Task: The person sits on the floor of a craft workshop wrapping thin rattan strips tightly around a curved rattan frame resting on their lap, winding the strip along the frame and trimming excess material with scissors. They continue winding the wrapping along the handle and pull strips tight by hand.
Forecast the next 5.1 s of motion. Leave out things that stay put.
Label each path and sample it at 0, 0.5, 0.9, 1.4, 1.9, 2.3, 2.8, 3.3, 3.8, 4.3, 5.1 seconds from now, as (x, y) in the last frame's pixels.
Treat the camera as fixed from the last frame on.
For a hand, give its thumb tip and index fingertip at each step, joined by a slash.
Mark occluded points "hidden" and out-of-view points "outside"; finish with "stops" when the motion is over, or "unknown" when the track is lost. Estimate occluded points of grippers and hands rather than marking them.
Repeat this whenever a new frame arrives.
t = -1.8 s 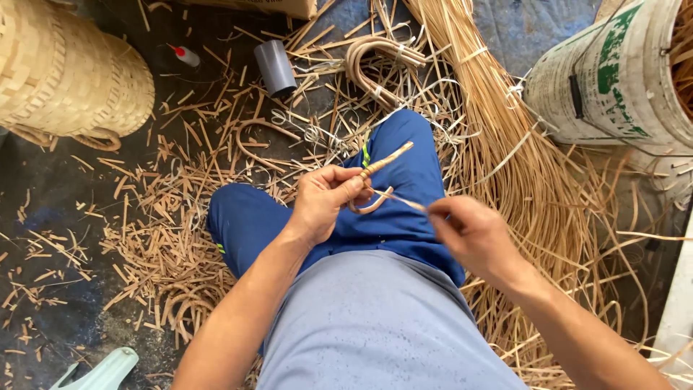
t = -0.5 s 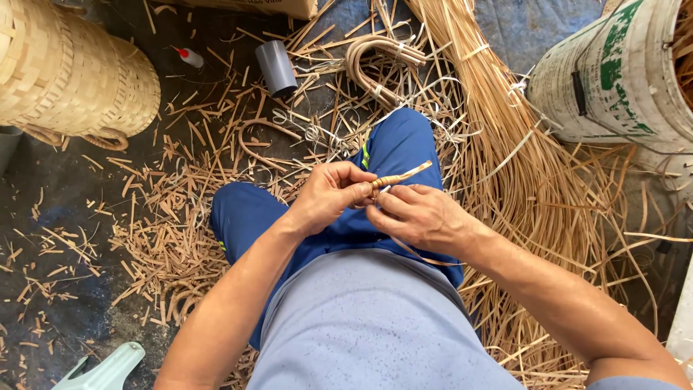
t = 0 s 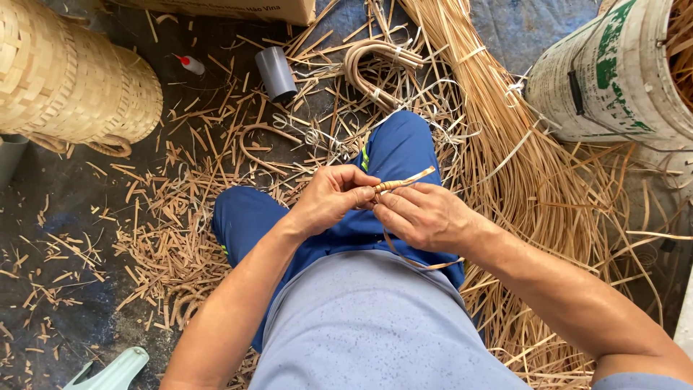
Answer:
U-shaped rattan handle frame: (377, 190) (379, 194) (373, 198) (380, 193) (375, 199) (348, 184) (371, 196) (383, 232) (391, 203) (383, 191) (348, 143)
thin rattan wrapping strip: (394, 248) (385, 246) (402, 232) (405, 214) (400, 155) (398, 218) (380, 207) (448, 218) (391, 225) (383, 224) (355, 187)
left hand: (372, 190)/(379, 186) (372, 195)/(380, 190) (381, 211)/(376, 209) (375, 198)/(380, 187) (365, 203)/(369, 192) (342, 188)/(347, 181) (363, 199)/(365, 194) (368, 231)/(379, 227) (378, 230)/(375, 212) (371, 231)/(373, 214) (315, 162)/(321, 143)
right hand: (386, 216)/(378, 205) (380, 219)/(382, 206) (381, 185)/(386, 183) (395, 185)/(404, 171) (425, 155)/(426, 150) (427, 236)/(430, 233) (380, 211)/(378, 210) (386, 242)/(390, 246) (400, 230)/(399, 238) (390, 229)/(391, 242) (381, 209)/(370, 219)

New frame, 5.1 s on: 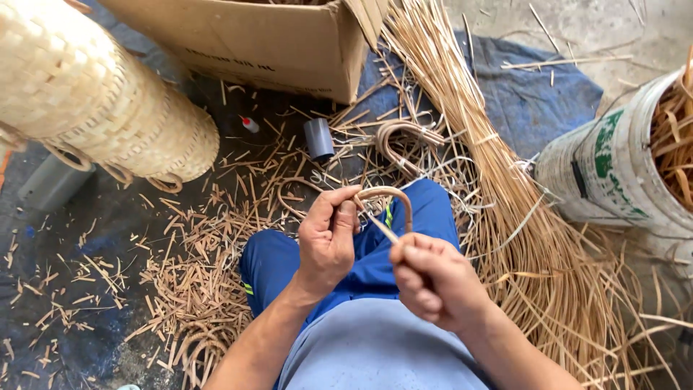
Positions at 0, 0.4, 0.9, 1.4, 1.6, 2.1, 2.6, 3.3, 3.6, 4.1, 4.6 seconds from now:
U-shaped rattan handle frame: (381, 192) (371, 184) (370, 210) (368, 209) (373, 206) (367, 184) (360, 195) (377, 232) (377, 236) (374, 186) (367, 193)
thin rattan wrapping strip: (383, 229) (377, 234) (385, 221) (368, 224) (377, 232) (360, 223) (367, 220) (369, 225) (375, 259) (362, 224) (376, 229)
left hand: (353, 204)/(359, 189) (335, 201)/(345, 187) (341, 216)/(354, 206) (351, 222)/(351, 216) (351, 218)/(353, 203) (334, 200)/(341, 187) (333, 206)/(341, 193) (355, 233)/(365, 230) (355, 244)/(369, 234) (349, 195)/(354, 186) (342, 204)/(342, 193)
right hand: (404, 249)/(394, 257) (394, 250)/(382, 259) (400, 219)/(397, 227) (381, 242)/(383, 236) (391, 250)/(384, 248) (371, 250)/(369, 248) (384, 245)/(377, 248) (391, 226)/(381, 221) (392, 300)/(385, 281) (366, 250)/(366, 244) (391, 257)/(386, 252)

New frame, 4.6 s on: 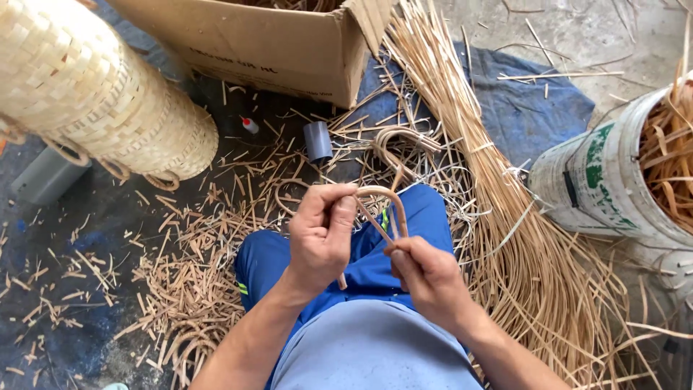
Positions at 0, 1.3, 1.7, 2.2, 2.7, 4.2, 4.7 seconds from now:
U-shaped rattan handle frame: (374, 191) (371, 221) (367, 195) (369, 192) (376, 219) (363, 206) (370, 199)
thin rattan wrapping strip: (379, 229) (383, 220) (375, 243) (365, 234) (423, 203) (376, 223) (380, 227)
left hand: (348, 201)/(349, 190) (362, 227)/(365, 220) (357, 216)/(355, 201) (345, 203)/(350, 192) (355, 222)/(363, 215) (342, 207)/(351, 201) (357, 209)/(363, 201)
right hand: (393, 256)/(388, 252) (409, 225)/(394, 220) (386, 277)/(378, 278) (374, 266)/(369, 267) (382, 210)/(378, 208) (382, 227)/(384, 240) (401, 249)/(404, 244)

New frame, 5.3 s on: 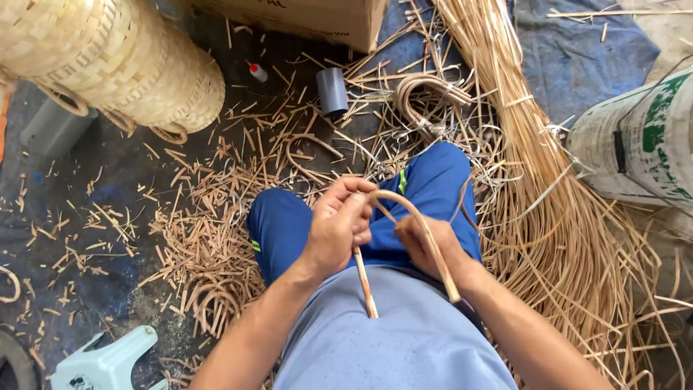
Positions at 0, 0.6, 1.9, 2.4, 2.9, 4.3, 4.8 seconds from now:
U-shaped rattan handle frame: (379, 194) (389, 168) (376, 174) (371, 172) (387, 200) (403, 169) (401, 175)
thin rattan wrapping strip: (389, 217) (403, 195) (380, 189) (378, 198) (408, 188) (406, 181) (395, 196)
left hand: (360, 195)/(369, 189) (382, 181)/(387, 172) (366, 178)/(372, 174) (348, 177)/(360, 167) (387, 199)/(388, 189) (389, 178)/(395, 164) (378, 184)/(384, 168)
right hand: (397, 227)/(401, 226) (422, 226)/(431, 211) (405, 216)/(403, 206) (388, 211)/(373, 212) (429, 192)/(408, 182) (415, 201)/(417, 196) (400, 205)/(389, 198)

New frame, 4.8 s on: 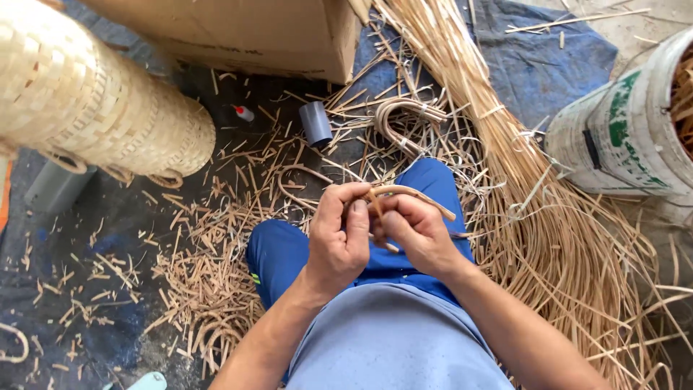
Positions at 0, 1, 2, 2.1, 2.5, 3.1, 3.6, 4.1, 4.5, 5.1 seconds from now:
U-shaped rattan handle frame: (377, 191) (358, 204) (368, 214) (366, 218) (354, 206) (366, 216) (361, 177) (359, 179) (346, 190) (362, 223)
thin rattan wrapping strip: (378, 210) (368, 220) (374, 233) (370, 239) (368, 222) (504, 129) (380, 189) (375, 195) (360, 213) (461, 172)
left hand: (357, 201)/(361, 186) (346, 210)/(354, 201) (356, 220)/(366, 211) (352, 220)/(363, 210) (341, 212)/(349, 201) (373, 224)/(373, 211) (352, 202)/(353, 181) (349, 201)/(352, 182) (333, 198)/(336, 185) (360, 222)/(364, 217)
right hand: (384, 218)/(372, 213) (376, 230)/(374, 229) (391, 277)/(382, 259) (382, 268)/(366, 246) (380, 235)/(367, 243) (396, 218)/(387, 203) (401, 205)/(399, 179) (379, 201)/(384, 191) (372, 232)/(363, 243) (391, 241)/(387, 230)

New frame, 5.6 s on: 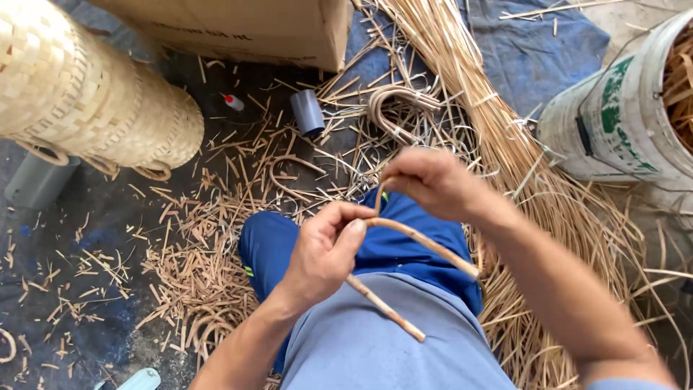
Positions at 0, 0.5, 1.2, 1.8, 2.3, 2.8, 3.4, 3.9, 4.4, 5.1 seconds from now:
U-shaped rattan handle frame: (368, 222) (373, 213) (376, 213) (370, 207) (368, 206) (370, 219) (368, 194) (379, 211) (361, 184) (360, 190)
thin rattan wrapping strip: (379, 195) (381, 231) (380, 229) (377, 205) (377, 218) (382, 198) (383, 212) (386, 193) (372, 201) (383, 199)
left hand: (363, 221)/(374, 215) (366, 217)/(375, 207) (368, 217)/(374, 208) (363, 210)/(363, 197) (357, 210)/(368, 202) (371, 228)/(372, 215) (360, 203)/(366, 192) (379, 221)/(382, 215) (351, 187)/(358, 177) (352, 195)/(362, 184)
right hand: (390, 181)/(388, 181) (401, 277)/(388, 250) (396, 268)/(389, 250) (399, 219)/(386, 210) (385, 235)/(372, 227) (399, 192)/(398, 185) (401, 226)/(394, 232) (395, 184)/(396, 174) (392, 210)/(385, 202) (396, 211)/(380, 205)

